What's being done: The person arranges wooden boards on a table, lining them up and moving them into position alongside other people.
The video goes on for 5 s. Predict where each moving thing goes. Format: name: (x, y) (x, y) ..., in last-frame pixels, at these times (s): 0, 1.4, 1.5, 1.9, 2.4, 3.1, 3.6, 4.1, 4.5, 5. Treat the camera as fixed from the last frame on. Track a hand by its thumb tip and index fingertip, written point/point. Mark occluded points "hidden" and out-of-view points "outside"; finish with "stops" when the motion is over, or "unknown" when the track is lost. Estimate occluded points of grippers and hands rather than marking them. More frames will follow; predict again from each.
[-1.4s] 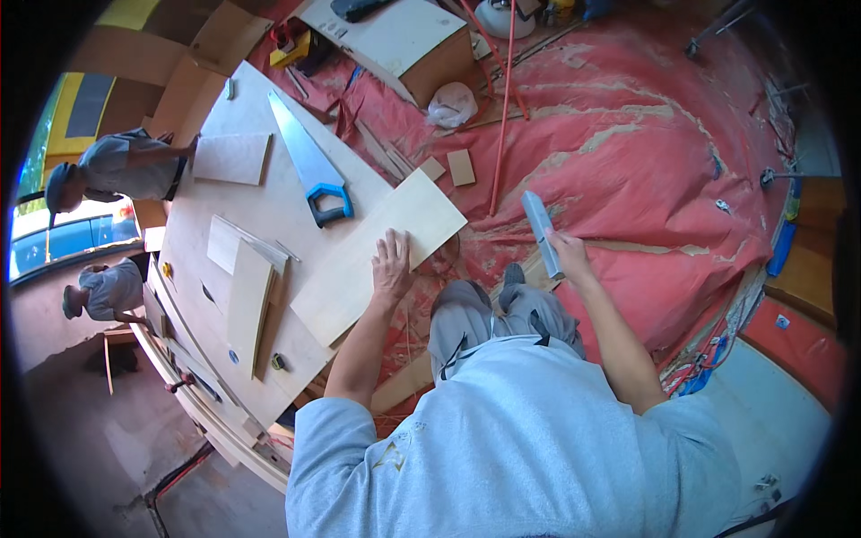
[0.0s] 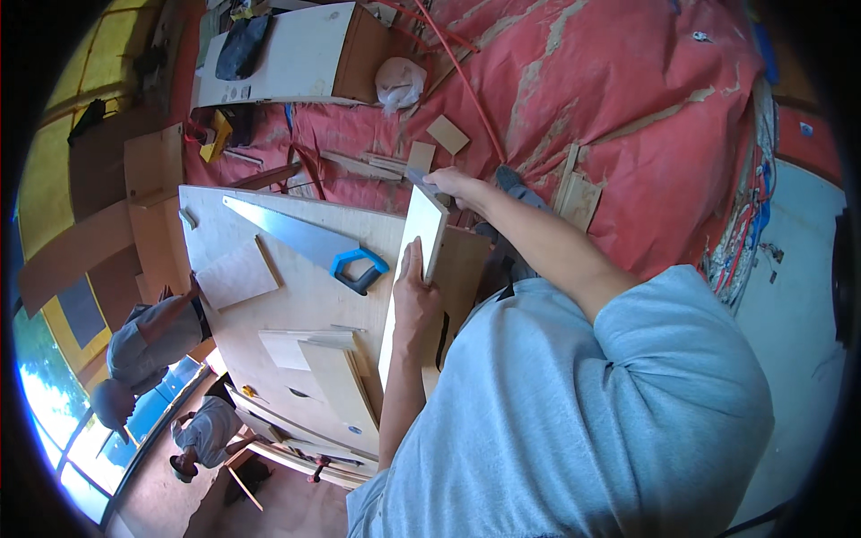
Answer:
pale plywood board: (410, 276) (411, 287) (409, 290) (408, 288) (406, 291) (400, 262) (405, 288) (408, 314) (410, 315) (395, 331)
small hand plane: (428, 184) (446, 198) (459, 210) (436, 187) (463, 212) (471, 190) (440, 182) (469, 202) (453, 188) (496, 167)
left hand: (426, 283)/(416, 240) (432, 284)/(421, 242) (434, 286)/(421, 241) (436, 287)/(423, 241) (439, 287)/(423, 240) (399, 278)/(397, 239) (418, 281)/(412, 238) (445, 271)/(426, 231) (447, 252)/(428, 229) (403, 325)/(395, 333)
right hand: (423, 178)/(424, 187) (447, 192)/(454, 207) (460, 206)/(467, 224) (428, 178)/(430, 189) (469, 204)/(474, 223) (467, 177)/(467, 188) (434, 175)/(438, 182) (451, 178)/(449, 190) (478, 139)/(470, 178) (523, 162)/(501, 143)

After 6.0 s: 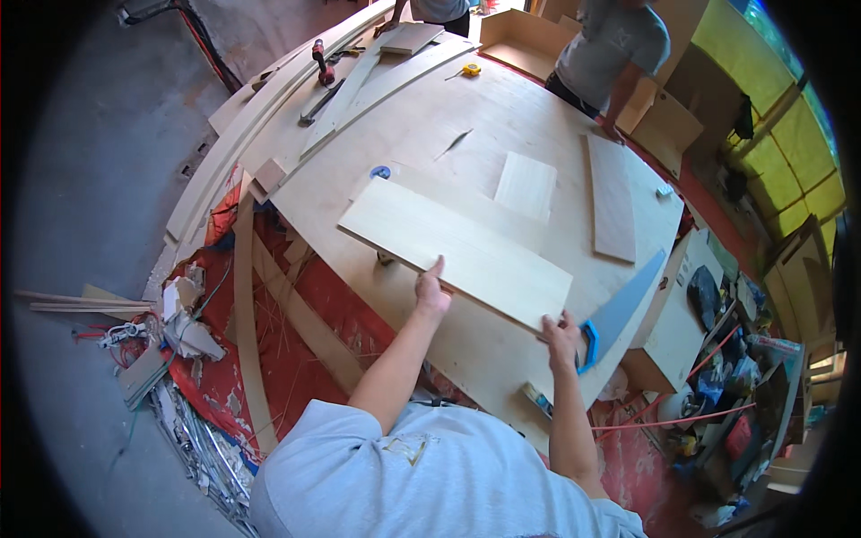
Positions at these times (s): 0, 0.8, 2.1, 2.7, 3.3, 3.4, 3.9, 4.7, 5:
pale plywood board: (455, 252) (450, 226) (396, 110) (297, 66) (283, 84) (283, 79) (293, 86) stops
second pale plywood board: (464, 204) hidden (402, 125) (301, 82) (293, 97) (291, 91) (308, 96) (327, 86) (327, 84)
left hand: (440, 255)/(446, 254) (379, 193)/(362, 192) (322, 151)/(329, 141) (281, 23)/(286, 27) (267, 66)/(271, 59) (246, 61)/(261, 52) (281, 92)/(268, 88) (282, 81)/(263, 74) (281, 81)/(262, 76)
right hand: (545, 316)/(554, 308) (526, 265)/(544, 272) (526, 306)/(524, 304) (430, 160)/(440, 154) (310, 35)/(318, 34) (310, 39)/(312, 45) (336, 23)/(328, 29) (324, 11)/(321, 21) (327, 8)/(314, 26)

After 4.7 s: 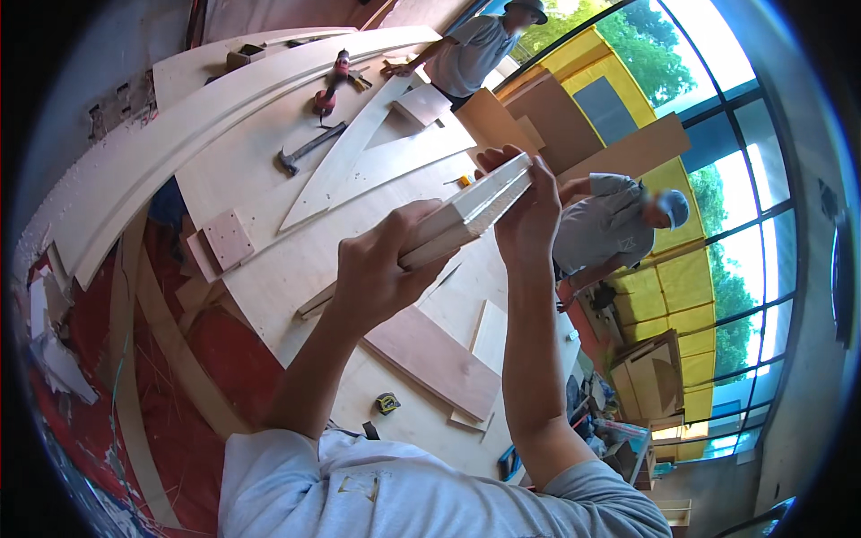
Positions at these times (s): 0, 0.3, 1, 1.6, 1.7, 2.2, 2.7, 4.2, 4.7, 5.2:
pale plywood board: (437, 235) (436, 229) (432, 212) (387, 200) (361, 176) (430, 258) (420, 258) (404, 169) (430, 135) (429, 111)
second pale plywood board: (430, 225) (424, 214) (437, 208) (391, 202) (404, 218) (456, 287) (440, 285) (414, 185) (438, 145) (435, 119)
left hand: (455, 249)/(429, 206) (448, 244)/(423, 205) (397, 262)/(371, 239) (365, 232)/(342, 222) (330, 197)/(314, 191) (274, 192)/(295, 183) (271, 211)/(287, 210) (358, 154)/(359, 153) (407, 120)/(401, 123) (414, 112)/(402, 110)
right hand: (538, 161)/(505, 150) (539, 157)/(495, 150) (529, 155)/(502, 147) (496, 259)/(455, 245) (481, 310)/(448, 305) (504, 359)/(523, 318) (485, 360)/(519, 336) (443, 391)/(442, 384) (405, 490)/(405, 488) (404, 502)/(398, 504)

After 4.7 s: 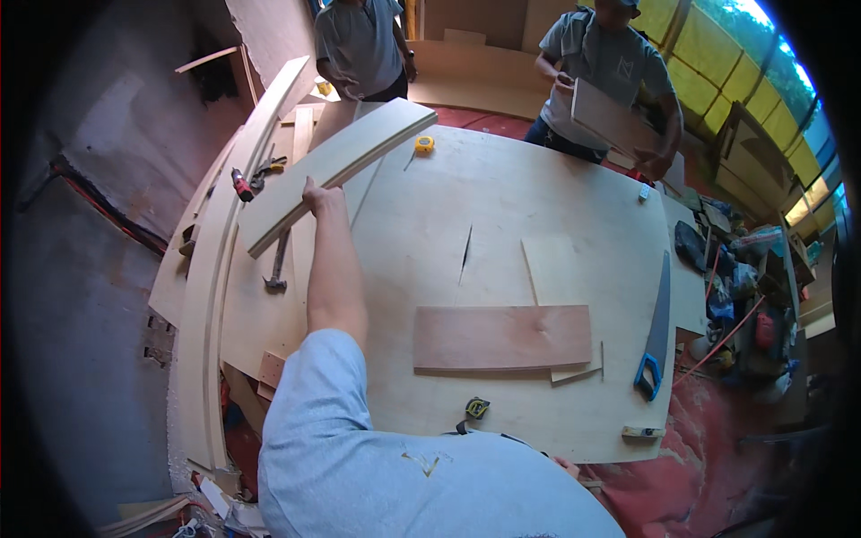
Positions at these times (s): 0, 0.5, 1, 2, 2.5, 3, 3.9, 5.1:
pale plywood board: (336, 164) (329, 137) (315, 118) (369, 130) (369, 130) (369, 130) (369, 130) hidden
second pale plywood board: (340, 172) (334, 143) (322, 123) (376, 138) (376, 138) (376, 138) (376, 138) hidden
small hand plane: (642, 433) (642, 433) (642, 433) (642, 433) (645, 438) (610, 440) (243, 378) (264, 239)
blue-handled hand saw: (657, 330) (657, 330) (657, 330) (669, 336) (728, 406) (701, 406) (267, 306) (249, 296)
left hand: (308, 175)/(312, 177) (321, 151)/(313, 157) (306, 119)/(310, 121) (594, 364)/(586, 357) (638, 431)/(636, 419) (604, 448)/(597, 438) (254, 384)/(252, 384) (269, 251)/(269, 248)
right hand: (553, 461)/(556, 457) (556, 473)/(551, 478) (561, 471)/(560, 471) (633, 385)/(637, 378) (694, 453)/(690, 456) (703, 442)/(702, 443) (316, 321)/(315, 336) (342, 372)/(346, 380)

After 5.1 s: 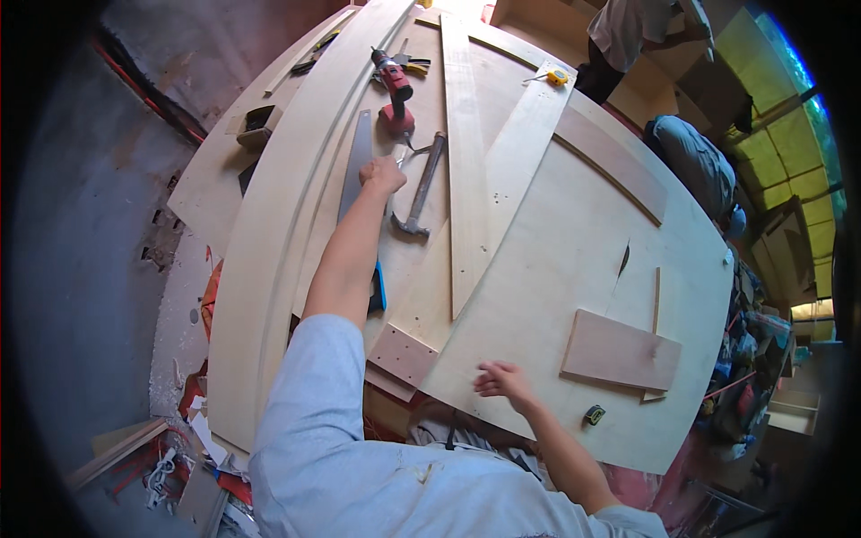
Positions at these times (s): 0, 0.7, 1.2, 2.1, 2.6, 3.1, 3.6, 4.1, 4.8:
small hand plane: (398, 159) (396, 177) stops
reddish-brown plywood board: (620, 352) (620, 352) (620, 352) (620, 352) (620, 352) (625, 354) (663, 381) (684, 363) (709, 308)
cream-coloured plywood board: (669, 309) (669, 309) (669, 309) (669, 309) (669, 309) (669, 309) (669, 309) (661, 339) (678, 324)
thin pencil: hidden hidden hidden hidden hidden hidden (620, 337) (628, 364) (647, 385)
left hand: (394, 176)/(389, 170) (413, 244)/(410, 245) (414, 266)/(414, 266) (497, 360)/(488, 350) (554, 345)/(530, 337) (558, 365)/(538, 362) (629, 349)/(616, 335) (636, 373)/(627, 363) (660, 347)/(650, 323)
right hand: (486, 364)/(479, 370) (529, 413)/(523, 416) (537, 421)/(531, 422) outside outside (666, 376)/(676, 378) (670, 419)/(665, 417) (669, 418)/(665, 416) (691, 384)/(687, 385)

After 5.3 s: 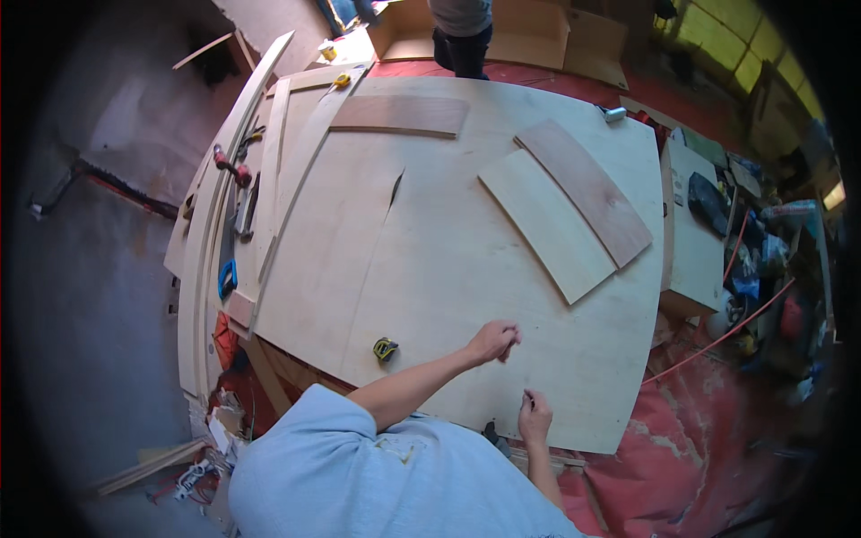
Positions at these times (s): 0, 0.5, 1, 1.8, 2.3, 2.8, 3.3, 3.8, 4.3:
black and yellow tape measure: (385, 350) (385, 350) (420, 415) hidden hidden hidden hidden hidden hidden
thin pencil: (511, 331) (372, 380) hidden hidden hidden hidden hidden hidden hidden
left hand: (515, 334)/(515, 344) (380, 383)/(377, 382) (335, 406)/(336, 408) (341, 436)/(343, 440) (365, 415)/(365, 410) (323, 420)/(329, 416) (148, 487)/(192, 491) (92, 380)/(105, 406) (95, 347)/(104, 359)
right hand: (529, 395)/(530, 391) (442, 361)/(454, 349) (432, 410)/(432, 406) (452, 421)/(465, 411) (467, 390)/(471, 387) (472, 381)/(472, 386) (474, 364)/(473, 373) (398, 386)/(400, 390) (391, 376)/(394, 381)

